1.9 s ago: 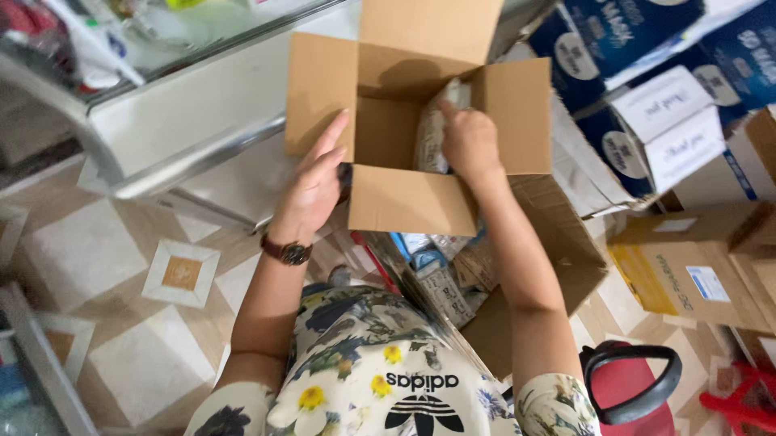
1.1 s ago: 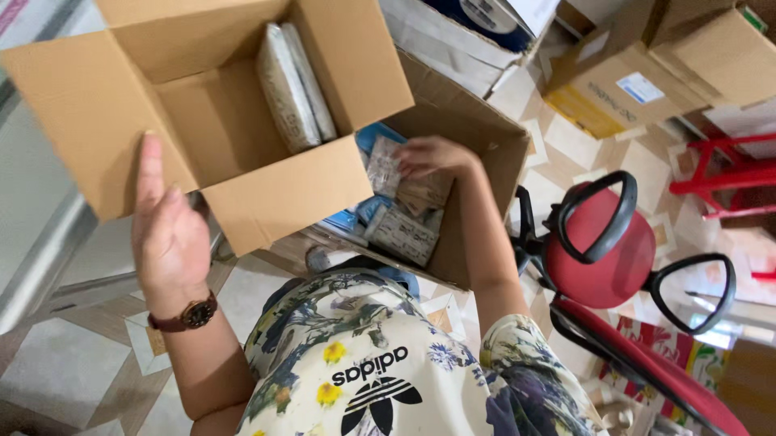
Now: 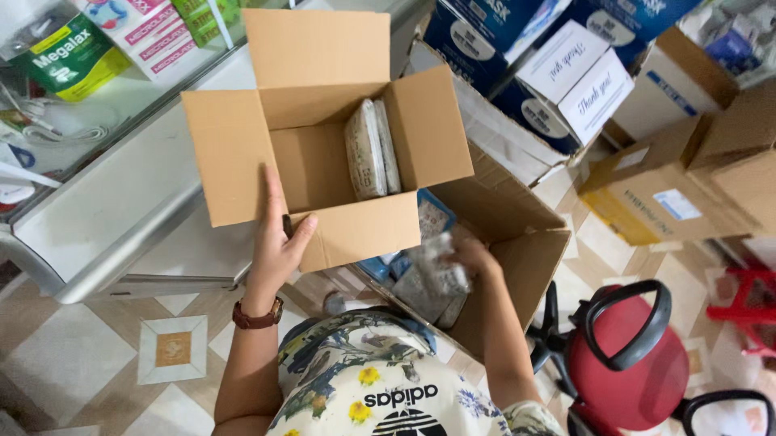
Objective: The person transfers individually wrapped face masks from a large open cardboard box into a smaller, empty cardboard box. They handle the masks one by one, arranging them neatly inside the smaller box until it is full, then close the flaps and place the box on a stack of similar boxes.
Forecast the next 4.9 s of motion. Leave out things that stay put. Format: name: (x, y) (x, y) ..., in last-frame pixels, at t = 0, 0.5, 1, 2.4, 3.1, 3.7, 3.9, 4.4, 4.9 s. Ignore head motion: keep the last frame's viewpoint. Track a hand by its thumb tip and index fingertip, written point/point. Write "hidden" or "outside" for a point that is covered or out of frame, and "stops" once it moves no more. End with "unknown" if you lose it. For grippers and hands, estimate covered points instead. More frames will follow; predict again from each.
small cardboard mask box: (330, 145) (331, 153) (335, 154) (331, 144) (336, 147) (335, 144) (341, 150) (340, 159) (344, 159)
black-printed mask pack: (439, 264) (541, 141) (350, 162) (366, 149) stops
blue-patterned white mask pack: (415, 294) (415, 294) (415, 294) (416, 286) (417, 288) (496, 214) (591, 181) (347, 156) (341, 169)
left hand: (314, 217)/(268, 167) (322, 227)/(274, 174) (325, 227)/(276, 175) (324, 211)/(279, 161) (325, 215)/(276, 166) (326, 215)/(279, 165) (328, 217)/(281, 166) (330, 226)/(283, 176) (331, 225)/(286, 176)
right hand: (438, 262)/(445, 254) (542, 161)/(601, 143) (351, 148)/(346, 134) (416, 283)/(426, 255) (413, 289)/(424, 277) (507, 222)/(512, 216) (589, 209)/(602, 201) (352, 148)/(368, 128) (339, 159)/(360, 112)

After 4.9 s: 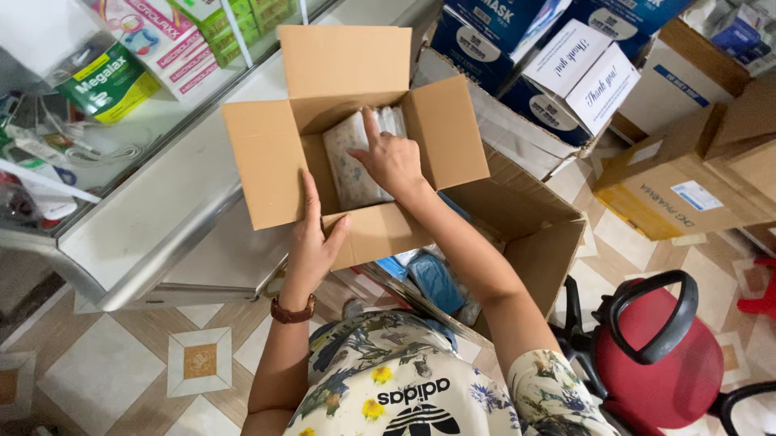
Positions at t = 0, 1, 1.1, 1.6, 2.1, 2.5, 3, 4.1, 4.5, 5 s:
small cardboard mask box: (358, 151) (360, 143) (358, 141) (357, 146) (357, 146) (360, 150) (358, 154) (352, 136) (356, 138) (357, 144)
blue-patterned white mask pack: (354, 163) (365, 149) stops
red-patterned white mask pack: hidden (456, 221) (455, 220) (448, 211) (543, 200) (548, 151) (346, 160) (344, 152) stops
pale blue-patterned mask pack: hidden hidden hidden (443, 217) (443, 217) (443, 217) (443, 217) (443, 217) (420, 219) (431, 214)
right hand: (352, 155)/(370, 108) (433, 214)/(432, 213) (434, 211)/(434, 208) (452, 211)/(452, 211) (543, 219)/(538, 225) (545, 179)/(541, 187) (353, 158)/(360, 162) (459, 200)/(452, 203) (414, 224)/(420, 230) (415, 218)/(425, 214)

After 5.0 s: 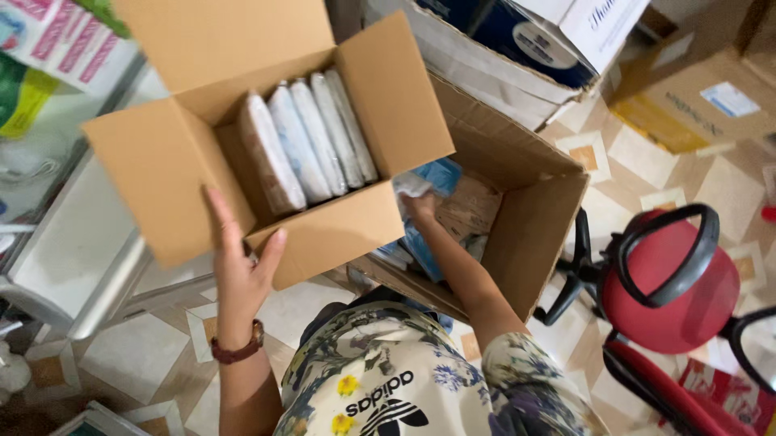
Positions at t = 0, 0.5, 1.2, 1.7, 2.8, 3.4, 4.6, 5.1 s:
small cardboard mask box: (279, 139) (277, 163) (268, 176) (274, 169) (279, 139) (270, 139) (260, 170) (268, 178)
pale blue-patterned mask pack: (412, 185) (549, 170) (234, 178) (246, 170) (251, 158) stops
black-and-green printed mask pack: hidden hidden hidden hidden hidden (395, 203) (234, 174) (228, 159)
left hand: (282, 233)/(211, 188) (280, 245)/(203, 202) (279, 252)/(199, 209) (276, 243)/(200, 196) (274, 231)/(205, 188) (262, 230)/(202, 185) (268, 248)/(191, 204) (276, 255)/(195, 209)
right hand: (398, 188)/(411, 180) (559, 184)/(599, 166) (248, 175)/(236, 159) (248, 176)/(250, 161) (380, 171)/(385, 173) (385, 167)/(390, 172) (250, 166)/(236, 142) (230, 191)/(221, 166)

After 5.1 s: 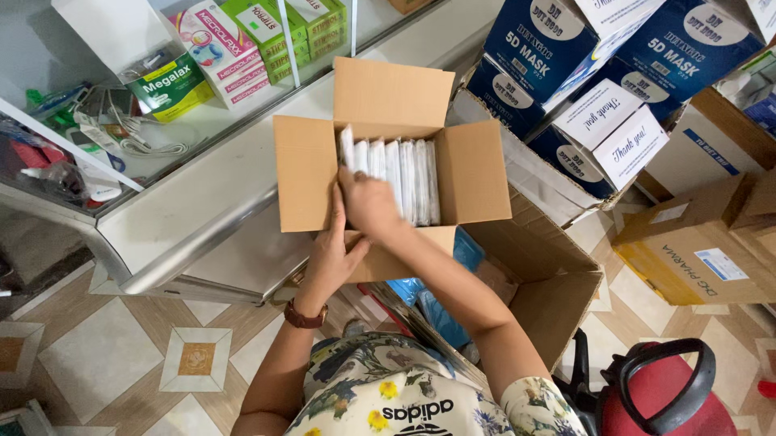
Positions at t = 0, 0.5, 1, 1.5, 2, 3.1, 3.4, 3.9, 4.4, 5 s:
small cardboard mask box: (388, 176) (390, 176) (396, 176) (391, 174) (387, 169) (387, 167) (385, 166) (389, 160) stops
colourful printed mask pack: hidden hidden hidden hidden hidden (483, 320) (483, 320) (475, 326) (475, 324) (521, 248)
left hand: (370, 237)/(330, 184) (375, 237)/(332, 183) (377, 239)/(338, 184) (377, 232)/(338, 178) (370, 229)/(331, 176) (367, 220)/(331, 172) (366, 221)/(330, 176) (368, 214)/(335, 172) (368, 216)/(333, 173) (371, 220)/(336, 171)
right hand: (342, 186)/(341, 167) (365, 188)/(382, 161) (366, 191)/(379, 153) (368, 192)/(364, 151) (348, 190)/(350, 157) (528, 226)/(497, 225) (466, 257)/(462, 263) (469, 299)/(477, 300) (475, 302)/(484, 299) (557, 244)/(556, 233)

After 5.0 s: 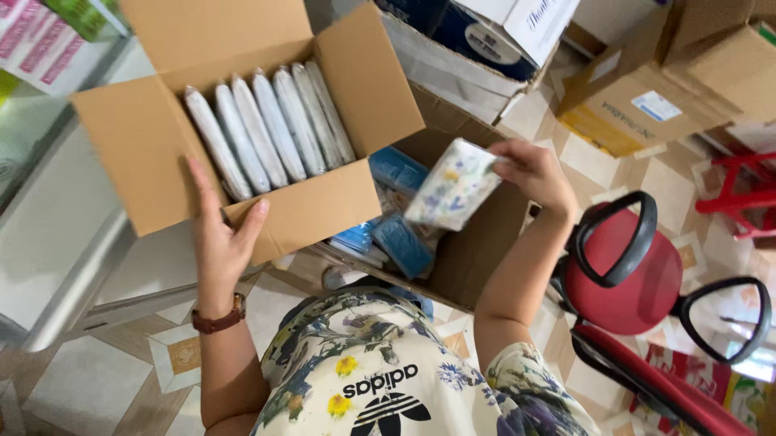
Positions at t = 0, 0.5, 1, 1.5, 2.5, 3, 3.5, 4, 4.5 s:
small cardboard mask box: (257, 124) (267, 140) (267, 138) (269, 133) (283, 129) (277, 133) (262, 143) (266, 144) (270, 147)
colourful printed mask pack: (455, 184) (308, 97) (305, 129) (293, 128) (299, 125) stops
panda-print mask pack: hidden hidden hidden hidden hidden (389, 198) (414, 262) (194, 177) (186, 182)
left hand: (265, 203)/(191, 157) (270, 210)/(187, 162) (270, 214)/(191, 168) (273, 212)/(197, 165) (275, 207)/(204, 159) (271, 209)/(202, 162) (270, 211)/(182, 164) (274, 215)/(191, 171) (273, 218)/(197, 173)
right hand: (496, 168)/(492, 155) (352, 37)/(342, 26) (312, 66)/(304, 45) (302, 175)/(298, 119) (330, 194)/(330, 195) (389, 174)/(390, 170) (478, 205)/(488, 197) (277, 108)/(276, 97) (273, 116)/(272, 87)

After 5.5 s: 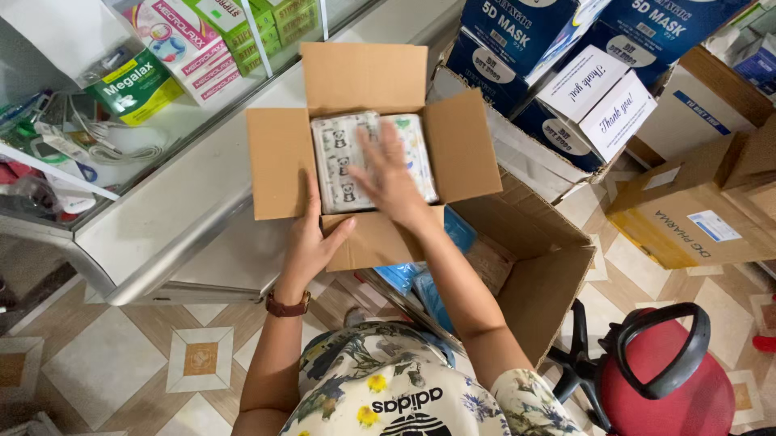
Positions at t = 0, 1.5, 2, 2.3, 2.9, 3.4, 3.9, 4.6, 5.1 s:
small cardboard mask box: (370, 161) (370, 158) (369, 158) (372, 159) (372, 160) (374, 160) (390, 148) (588, 122) (663, 70)
panda-print mask pack: (347, 162) (378, 147) (378, 147) (378, 147) hidden hidden hidden hidden hidden
left hand: (353, 221)/(306, 170) (334, 238)/(341, 200) (335, 192)/(311, 153) (342, 172)/(305, 116) (326, 138)/(324, 130) (321, 145)/(304, 124) (338, 147)/(319, 112) (512, 132)/(500, 85) (620, 94)/(582, 50)
right hand: (350, 173)/(358, 129) (456, 181)/(419, 178) (425, 189)/(423, 181) (420, 187)/(444, 161) (418, 183)/(436, 162) (428, 181)/(435, 162) (451, 178)/(461, 151) (672, 164)/(698, 132) (733, 82)/(736, 64)

